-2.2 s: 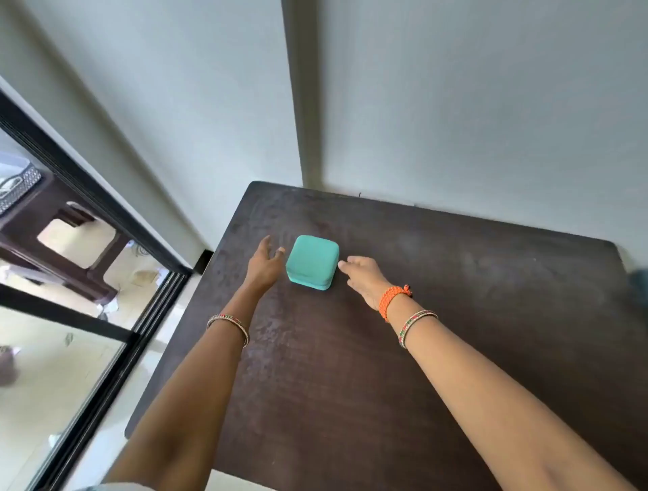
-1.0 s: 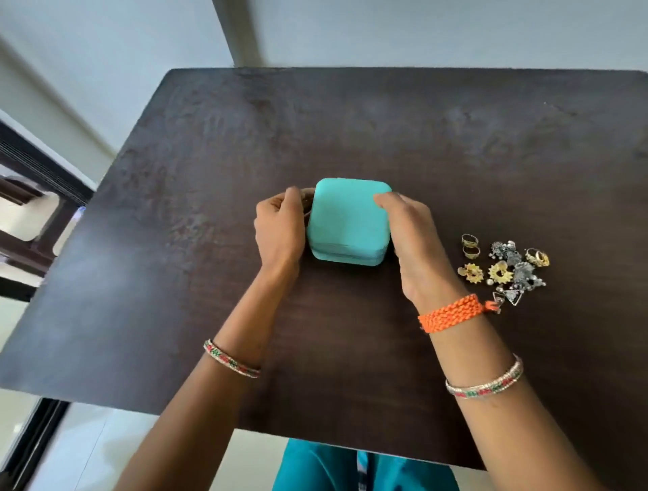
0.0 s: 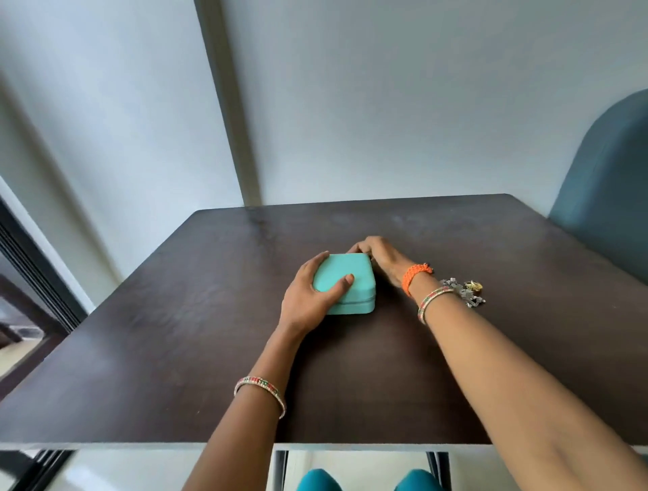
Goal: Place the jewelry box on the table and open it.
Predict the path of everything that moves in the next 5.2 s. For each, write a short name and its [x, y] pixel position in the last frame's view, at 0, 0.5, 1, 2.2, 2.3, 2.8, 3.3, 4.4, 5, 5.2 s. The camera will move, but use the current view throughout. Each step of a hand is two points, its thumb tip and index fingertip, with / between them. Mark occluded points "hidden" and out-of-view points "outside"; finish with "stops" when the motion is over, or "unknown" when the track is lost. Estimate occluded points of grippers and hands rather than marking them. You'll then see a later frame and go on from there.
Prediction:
left hand: [353, 277]/[332, 254] [351, 276]/[333, 253] [351, 276]/[332, 254] [346, 276]/[332, 256] [346, 276]/[333, 257] [346, 277]/[332, 257] [294, 271]/[308, 278] [290, 285]/[292, 286] [304, 260]/[312, 259] [311, 259]/[318, 260]
right hand: [364, 255]/[347, 261] [376, 261]/[357, 265] [375, 261]/[360, 264] [392, 303]/[387, 294] [391, 306]/[385, 297] [354, 315]/[347, 305] [351, 290]/[344, 270] [352, 295]/[343, 279] [348, 300]/[342, 280] [348, 302]/[341, 281]

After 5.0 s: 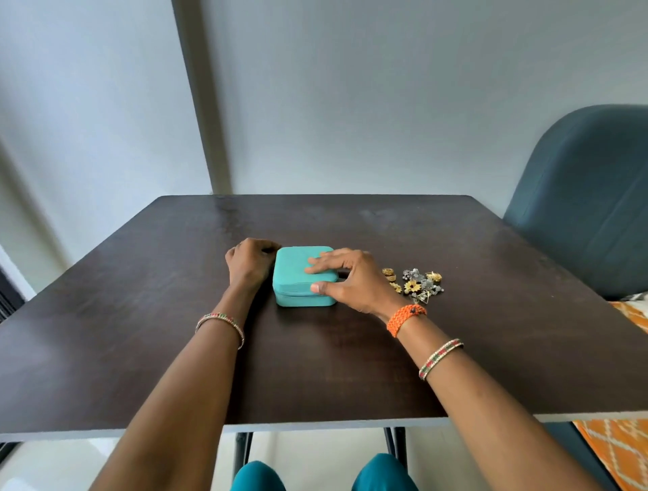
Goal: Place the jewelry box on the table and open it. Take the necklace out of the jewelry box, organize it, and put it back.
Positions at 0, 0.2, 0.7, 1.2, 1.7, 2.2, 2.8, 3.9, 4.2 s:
turquoise jewelry box: [305, 275] [304, 276] [292, 306] [292, 291] [295, 291] [291, 291] [284, 296] [244, 308] [244, 308]
short plain silver chain: hidden hidden hidden hidden hidden hidden hidden [211, 325] [287, 299]
left hand: [271, 249]/[280, 248] [279, 248]/[286, 250] [288, 316]/[271, 270] [295, 323]/[264, 254] [294, 323]/[266, 258] [295, 322]/[271, 271] [298, 342]/[275, 280] [242, 228]/[254, 239] [274, 236]/[280, 252]
right hand: [314, 287]/[309, 268] [314, 289]/[307, 268] [294, 324]/[292, 268] [299, 223]/[309, 250] [305, 243]/[320, 246] [304, 276]/[300, 271] [292, 285]/[287, 274] [241, 213]/[240, 216] [283, 181]/[287, 185]

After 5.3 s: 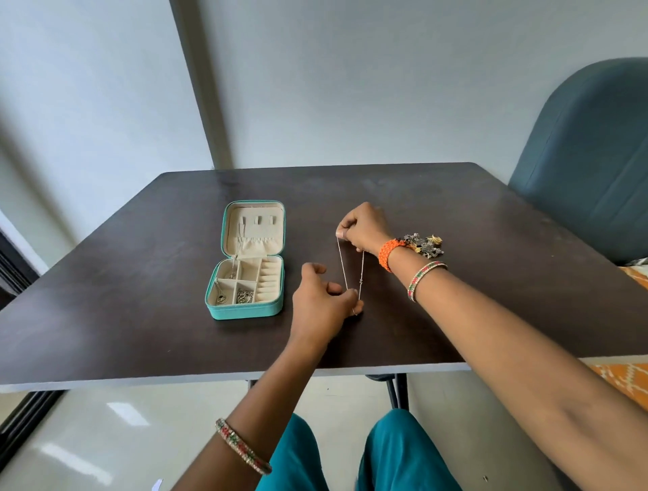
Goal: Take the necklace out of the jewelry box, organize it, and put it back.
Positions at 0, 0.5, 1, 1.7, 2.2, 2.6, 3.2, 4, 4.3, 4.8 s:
silver necklace with oval pendant: hidden hidden hidden hidden hidden hidden [239, 288] [251, 191] [286, 195] [327, 182]
left hand: [357, 291]/[329, 268] [326, 279]/[333, 263] [361, 284]/[350, 283] [375, 308]/[372, 291] [285, 254]/[293, 241] [225, 275]/[222, 253] [228, 276]/[230, 265] [250, 215]/[258, 227] [262, 237]/[266, 249] [251, 254]/[264, 269]
right hand: [339, 234]/[340, 238] [334, 239]/[334, 240] [340, 236]/[339, 236] [344, 227]/[347, 225] [325, 186]/[323, 186] [239, 288]/[241, 285] [239, 287]/[240, 289] [261, 158]/[269, 176] [310, 98]/[315, 109] [408, 105]/[412, 100]

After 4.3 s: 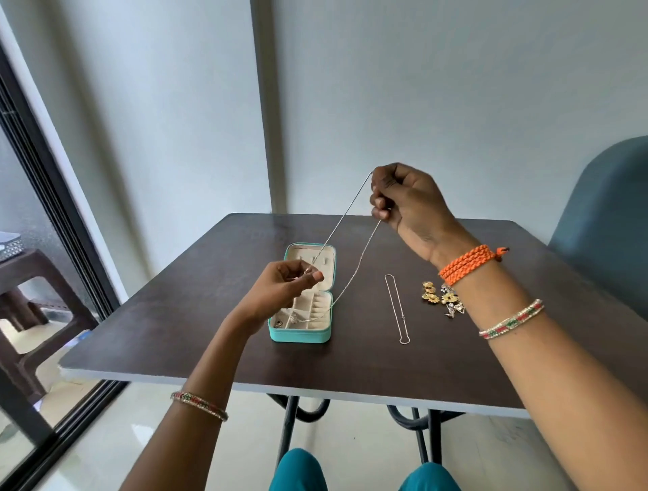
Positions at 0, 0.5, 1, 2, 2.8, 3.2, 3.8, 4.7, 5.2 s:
silver necklace with oval pendant: [346, 243] [382, 235] [384, 265] [393, 265] [410, 281] [407, 285] [385, 283] [386, 271] [388, 284]
left hand: [322, 274]/[323, 284] [313, 287]/[322, 301] [314, 304]/[324, 287] [391, 271]/[408, 280] [363, 341]/[380, 340] [355, 349]/[371, 356] [349, 339]/[346, 358] [339, 339]/[349, 337] [354, 346]/[357, 386]
right hand: [372, 174]/[377, 184] [447, 179]/[452, 177] [459, 231]/[460, 219] [386, 164]/[387, 168] [442, 177]/[439, 175] [435, 190]/[432, 190] [422, 203]/[418, 202] [431, 179]/[427, 174] [422, 198]/[413, 196]

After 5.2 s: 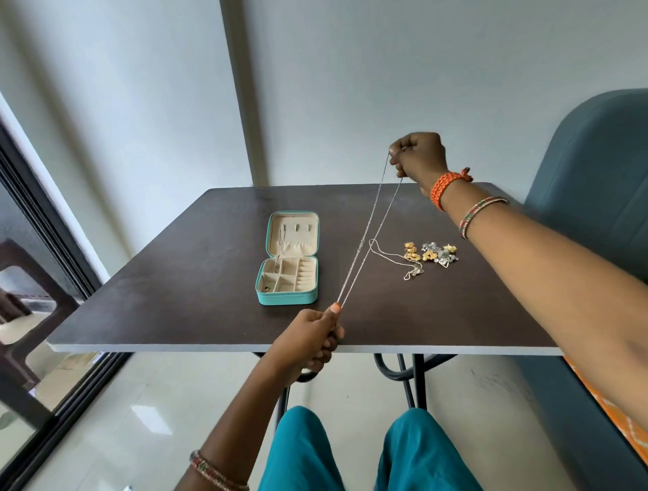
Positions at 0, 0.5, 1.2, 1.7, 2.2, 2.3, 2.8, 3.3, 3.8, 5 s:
short plain silver chain: [396, 258] [396, 258] [396, 258] [396, 258] [388, 257] [383, 257] [372, 261] [378, 267] stops
silver necklace with oval pendant: [369, 238] [351, 250] [345, 261] [347, 267] stops
left hand: [339, 301]/[344, 337] [354, 295]/[351, 328] [360, 299]/[340, 329] [362, 244]/[367, 251] [362, 244]/[369, 240] [360, 244]/[366, 240] [354, 239]/[360, 214] [354, 246]/[372, 217] [315, 219]/[340, 202] [267, 249]/[268, 246]
right hand: [400, 157]/[392, 156] [356, 200]/[352, 200] [340, 217]/[343, 215] [395, 230]/[387, 236] [410, 260]/[386, 260] [407, 263]/[380, 262] [398, 286]/[375, 273] [397, 292]/[382, 288] [376, 257]/[361, 260] [277, 229]/[281, 228]

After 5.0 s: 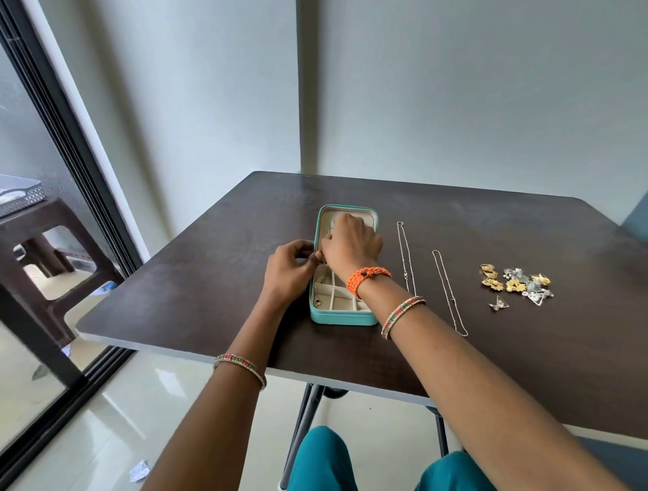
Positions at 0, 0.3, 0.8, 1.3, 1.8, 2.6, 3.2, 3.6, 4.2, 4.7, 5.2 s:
turquoise jewelry box: [344, 273] [345, 270] [345, 267] [331, 272] [335, 288] stops
thin silver necklace with small pendant: [324, 271] [326, 252] [331, 251] [332, 252] [347, 245] [413, 230] [391, 275] [381, 276] [380, 278] [394, 270] [460, 279]
left hand: [319, 252]/[320, 248] [317, 250]/[318, 246] [315, 250]/[319, 245] [295, 252]/[301, 247] [273, 243]/[268, 228] [387, 289]/[410, 295] [358, 321]/[356, 330] [362, 339]/[374, 322] [389, 321]/[383, 312] [376, 286]/[392, 285] [417, 184]/[420, 203]
right hand: [334, 230]/[338, 229] [334, 210]/[333, 224] [330, 204]/[333, 199] [347, 181]/[347, 174] [340, 173]/[334, 165] [449, 166]/[448, 153] [407, 222]/[406, 211] [383, 236]/[376, 229] [387, 235]/[376, 238] [397, 205]/[391, 210] [460, 143]/[446, 162]

